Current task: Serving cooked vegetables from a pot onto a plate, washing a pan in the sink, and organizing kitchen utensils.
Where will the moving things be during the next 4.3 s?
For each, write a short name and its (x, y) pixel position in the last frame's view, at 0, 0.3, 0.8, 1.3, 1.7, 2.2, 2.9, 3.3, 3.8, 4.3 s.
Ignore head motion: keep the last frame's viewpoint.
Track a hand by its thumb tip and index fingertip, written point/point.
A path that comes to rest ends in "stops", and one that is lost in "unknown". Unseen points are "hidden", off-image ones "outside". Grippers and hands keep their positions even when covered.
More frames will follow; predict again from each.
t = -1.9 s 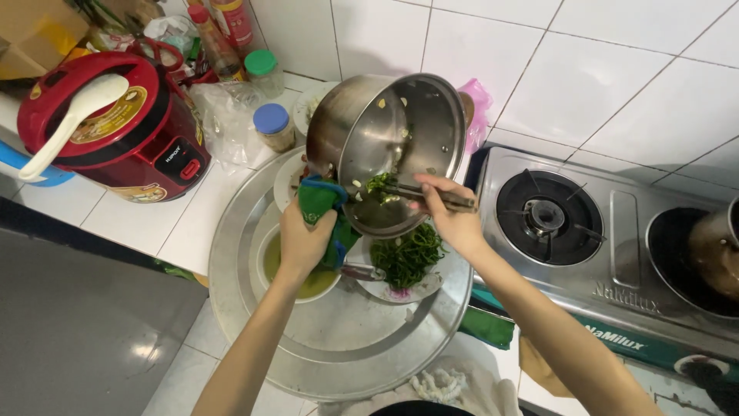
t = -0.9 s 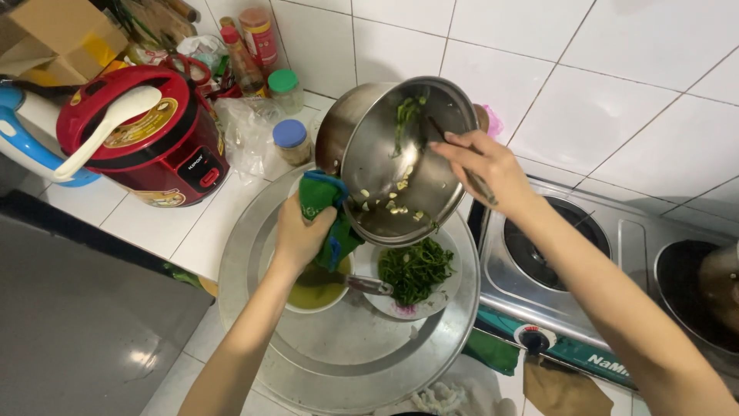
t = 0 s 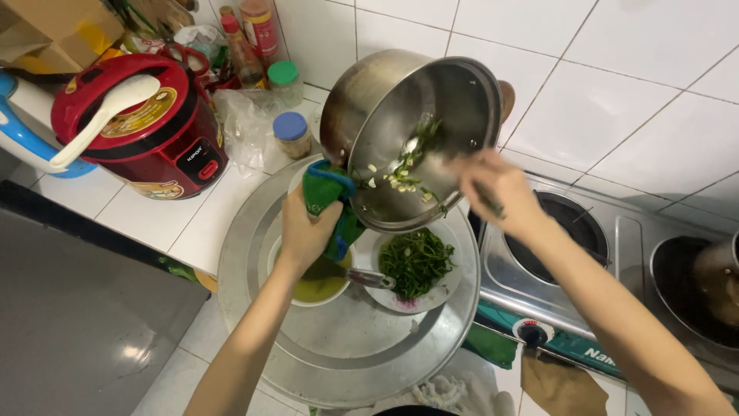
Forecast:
steel pot with brown handles: (411, 139) (413, 134) (417, 132) (438, 137) (448, 139) (440, 137) stops
pair of long dark chopsticks: (468, 183) (478, 200) (504, 211) (470, 156) (459, 170) (473, 183) (466, 184) (447, 163) (448, 195) (468, 227)
cooked greens with garlic: (412, 159) (409, 169) (418, 173) (410, 179) (406, 176) (401, 182) (397, 178) (418, 181) (397, 171) (413, 180)
right hand: (463, 176)/(449, 166) (468, 194)/(456, 181) (492, 206)/(481, 195) (456, 144)/(443, 134) (451, 164)/(436, 156) (461, 183)/(442, 177) (462, 173)/(449, 163) (443, 154)/(428, 141) (445, 192)/(425, 183) (465, 240)/(435, 224)

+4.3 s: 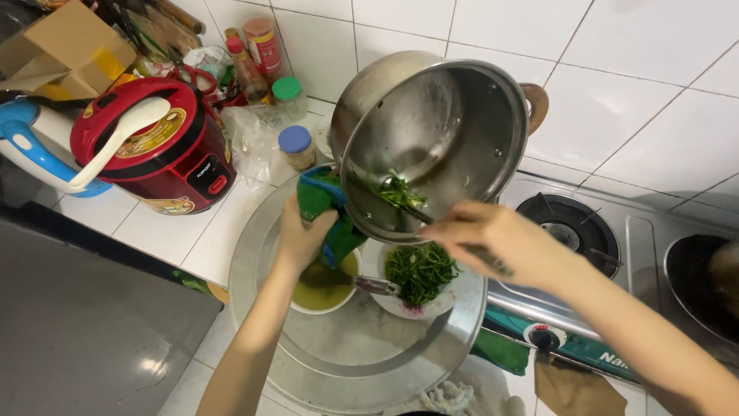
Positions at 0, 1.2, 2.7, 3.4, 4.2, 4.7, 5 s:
steel pot with brown handles: (428, 146) (412, 158) (409, 167) (401, 164) stops
pair of long dark chopsticks: (453, 236) (523, 203) (485, 270) (464, 256) (488, 275) (483, 284) (450, 266)
cooked greens with garlic: (398, 193) (424, 226) (413, 286) stops
left hand: (333, 214)/(336, 191) (340, 215)/(340, 200) (344, 221)/(343, 206) (334, 215)/(335, 198) stops
right hand: (451, 249)/(421, 235) (511, 203)/(499, 192) (488, 273)/(478, 264) (464, 255)/(453, 246) (492, 276)/(481, 266) (476, 283)/(466, 274) (450, 270)/(437, 260)

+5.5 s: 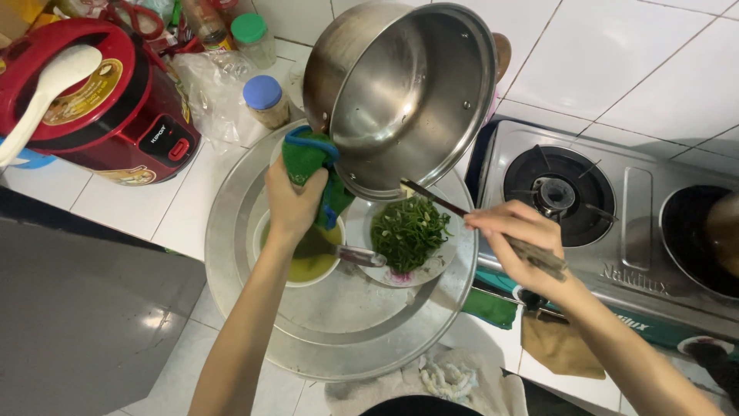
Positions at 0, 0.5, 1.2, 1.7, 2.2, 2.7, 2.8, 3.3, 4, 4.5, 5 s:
steel pot with brown handles: (401, 99) (404, 100) (466, 139) (563, 195) (618, 225) (610, 203) (595, 193) (652, 200) stops
green pot holder with blue trim: (315, 170) (314, 167) (329, 209) (431, 223) (515, 231) (511, 214) (500, 202) (542, 208) (551, 375) (552, 363) (552, 363)
pair of long dark chopsticks: (485, 228) (521, 243) (692, 271) outside outside outside outside outside outside outside (546, 390)
left hand: (321, 170)/(321, 150) (320, 170)/(318, 148) (332, 192)/(331, 166) (440, 212)/(440, 200) (525, 217)/(523, 212) (521, 196)/(524, 192) (512, 186)/(514, 185) (551, 212)/(541, 187) (549, 380)/(556, 368) outside/(585, 389) (356, 337)/(347, 324)
right hand: (483, 229)/(471, 221) (522, 238)/(507, 228) (736, 265)/(717, 243) outside outside outside outside outside outside outside (612, 397)/(562, 386)

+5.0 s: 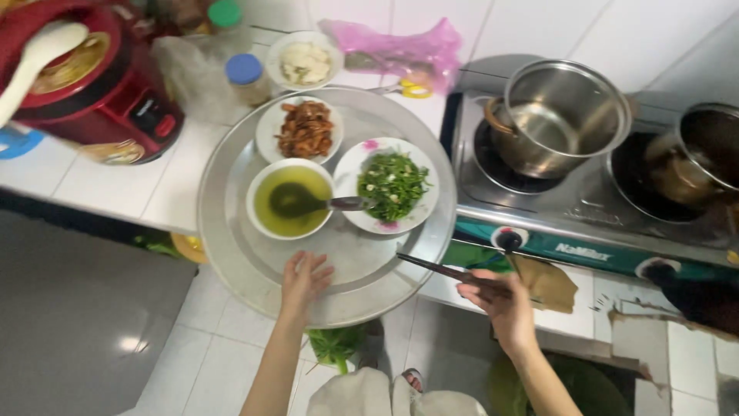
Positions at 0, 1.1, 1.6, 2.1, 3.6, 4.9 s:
pair of long dark chopsticks: (464, 278) (537, 407) outside outside hidden hidden
left hand: (308, 255)/(303, 252) (376, 265)/(372, 264) (477, 347)/(476, 342) outside outside unknown
right hand: (513, 273)/(477, 274) outside/(555, 414) outside outside outside unknown

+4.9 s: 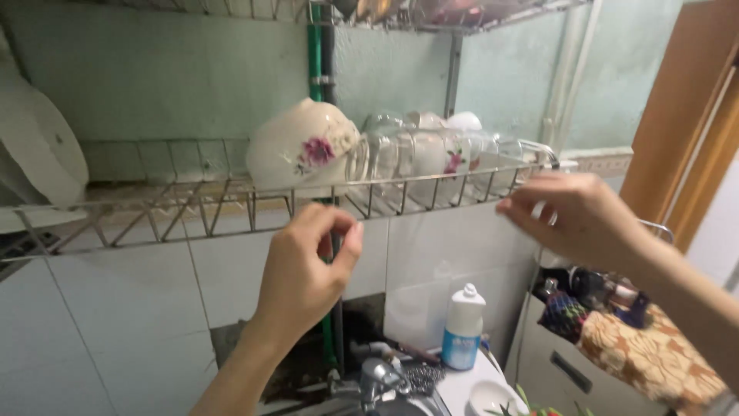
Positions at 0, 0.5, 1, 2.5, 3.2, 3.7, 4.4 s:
two nested clear glass bowls: (379, 165) (381, 154) (391, 151) (232, 102) (242, 102) (236, 107) (233, 110)
clear glass bowl: (387, 127) (387, 127) (387, 127) (376, 138) (377, 143) (367, 141) (364, 139)
left hand: (361, 230)/(352, 234) (432, 162)/(374, 111) (422, 174)/(375, 113) (203, 79)/(163, 72) (215, 77)/(179, 66) (210, 79)/(178, 68) (206, 81)/(171, 78)
right hand: (507, 212)/(505, 219) (447, 130)/(434, 118) (407, 115)/(408, 115) (379, 93)/(393, 98) (360, 124)/(380, 115) (344, 128)/(383, 120) (361, 114)/(383, 108)

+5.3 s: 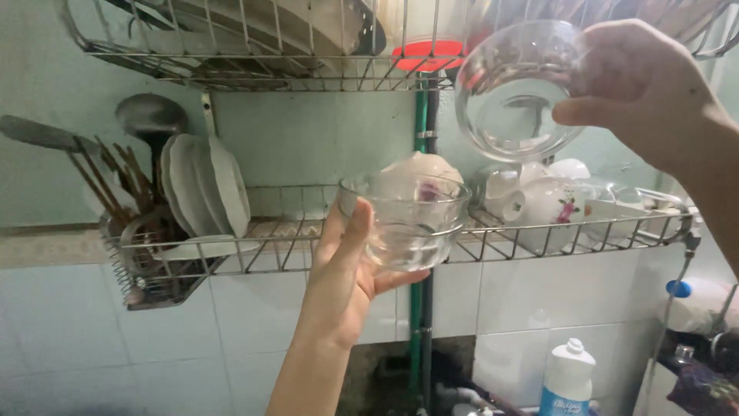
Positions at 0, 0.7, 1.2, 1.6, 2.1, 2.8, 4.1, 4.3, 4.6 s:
two nested clear glass bowls: (404, 220) outside hidden hidden hidden hidden hidden hidden hidden
clear glass bowl: (523, 92) (390, 414) hidden hidden hidden hidden hidden hidden hidden
left hand: (358, 203)/(362, 179) outside unknown
right hand: (559, 114)/(575, 53) outside/(452, 349) unknown

